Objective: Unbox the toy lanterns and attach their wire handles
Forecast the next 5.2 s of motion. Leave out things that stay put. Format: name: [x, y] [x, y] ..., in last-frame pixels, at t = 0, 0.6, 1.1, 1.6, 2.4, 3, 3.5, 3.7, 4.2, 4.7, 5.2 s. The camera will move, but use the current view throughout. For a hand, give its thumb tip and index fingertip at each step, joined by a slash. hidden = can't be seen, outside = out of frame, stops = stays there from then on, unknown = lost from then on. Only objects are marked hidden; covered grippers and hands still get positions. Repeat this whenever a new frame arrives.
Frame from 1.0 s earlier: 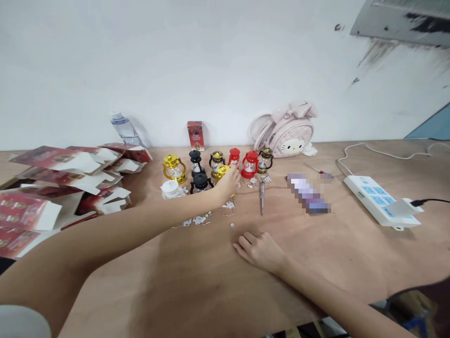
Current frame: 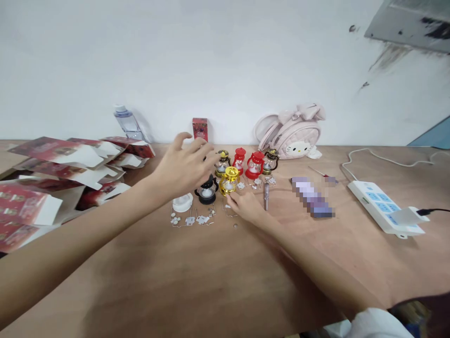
black toy lantern: [207, 190] [207, 190] [207, 190] [207, 190] [207, 190] [207, 190] [207, 190] [207, 190] [207, 190] [207, 190] [207, 201]
black toy lantern: [200, 161] [200, 161] [200, 161] [200, 161] [200, 161] [200, 161] [200, 161] [200, 161] [201, 163] [197, 159] [194, 155]
left hand: [210, 168]/[221, 161] [177, 217]/[158, 187] [180, 178]/[170, 164] unknown
right hand: [227, 198]/[230, 202] [234, 228]/[234, 229] [236, 207]/[234, 209] [236, 207]/[231, 204] [238, 210]/[230, 209] [238, 210]/[231, 210] [238, 210]/[231, 211] [238, 210]/[231, 211] [238, 210]/[230, 211] [219, 200]/[220, 183] [213, 212]/[208, 205]

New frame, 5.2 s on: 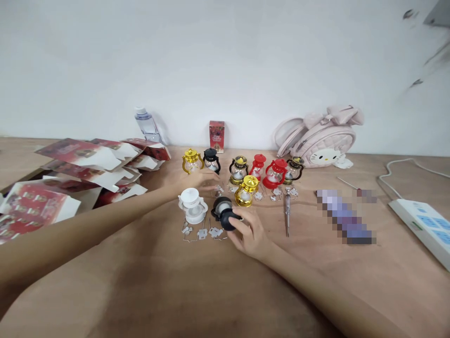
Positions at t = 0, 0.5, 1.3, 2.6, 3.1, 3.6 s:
black toy lantern: [224, 213] [221, 218] [221, 216] [221, 216] [220, 211] [221, 202]
left hand: [217, 189]/[220, 184] [219, 199]/[225, 194] [218, 194]/[223, 192] [226, 186]/[228, 187] [218, 176]/[215, 179] [212, 167]/[214, 168]
right hand: [230, 227]/[225, 220] [229, 234]/[222, 233] [228, 231]/[226, 226] [229, 230]/[226, 226] [224, 221]/[220, 209] [217, 192]/[221, 174]

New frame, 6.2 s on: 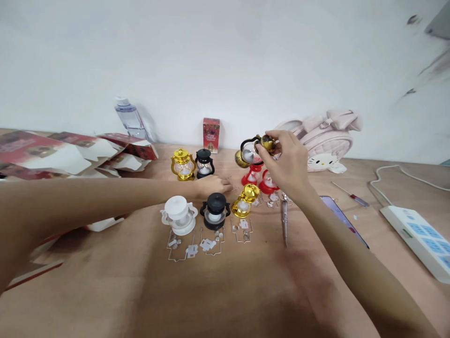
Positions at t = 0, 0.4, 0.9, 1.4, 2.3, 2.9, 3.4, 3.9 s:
bronze toy lantern: [253, 151] [249, 150] [242, 156] [233, 160] [228, 158] stops
red toy lantern: [252, 175] [252, 175] [252, 175] [252, 175] [256, 173] [368, 139] [406, 137] [425, 139]
left hand: [225, 194]/[229, 191] [232, 189]/[230, 189] [223, 192]/[231, 186] [231, 187]/[233, 187] [230, 184]/[231, 186] [244, 190]/[244, 193] [242, 190]/[242, 192] [247, 183]/[246, 186]
right hand: [260, 146]/[264, 135] [257, 144]/[261, 134] [245, 150]/[246, 140] [232, 156]/[233, 150] [250, 169]/[250, 160] [328, 131]/[333, 120] [353, 125]/[363, 116] [357, 127]/[370, 112]

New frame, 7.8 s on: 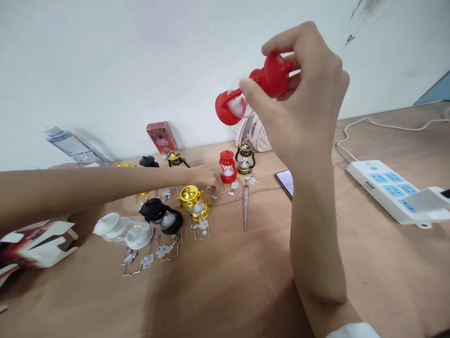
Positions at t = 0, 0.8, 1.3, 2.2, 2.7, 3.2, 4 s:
red toy lantern: [251, 90] [251, 91] [250, 91] [249, 91] [252, 89] [248, 93] [202, 162]
left hand: [212, 197]/[211, 197] [213, 197]/[211, 199] [215, 197]/[217, 194] [215, 200]/[215, 201] [213, 198]/[213, 199] [208, 184]/[208, 184] [191, 159]/[185, 162]
right hand: [254, 86]/[258, 62] [253, 86]/[259, 59] [253, 87]/[258, 60] [250, 86]/[256, 55] [253, 84]/[259, 55] [247, 88]/[251, 62] [199, 160]/[198, 154]

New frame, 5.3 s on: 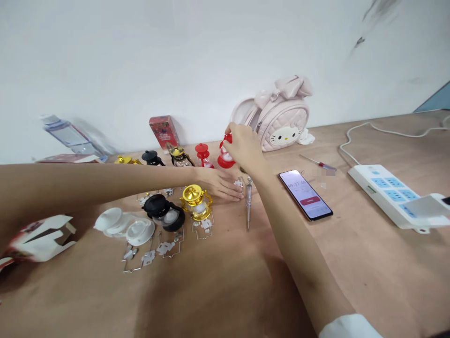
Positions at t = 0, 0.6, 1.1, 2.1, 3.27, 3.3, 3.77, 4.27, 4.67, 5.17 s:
red toy lantern: [227, 152] [225, 152] [224, 156] [225, 158] [224, 162] stops
bronze toy lantern: [252, 156] [252, 156] [252, 156] hidden [248, 147] [248, 147] [242, 150] [241, 155] stops
left hand: [224, 192]/[240, 212] [219, 185]/[234, 196] [219, 185]/[233, 195] [218, 185]/[231, 196] [249, 190]/[263, 200] [249, 189]/[263, 198] [239, 185]/[250, 192] [229, 167]/[235, 173] [96, 205]/[107, 193] [130, 272]/[143, 253]
right hand: [233, 139]/[227, 135] [229, 142]/[223, 138] [223, 147]/[221, 143] [218, 145]/[223, 140] [250, 136]/[247, 130] [250, 136]/[248, 130] [240, 143]/[241, 135] [237, 147]/[236, 140] [242, 130]/[245, 118] [166, 271]/[165, 255]

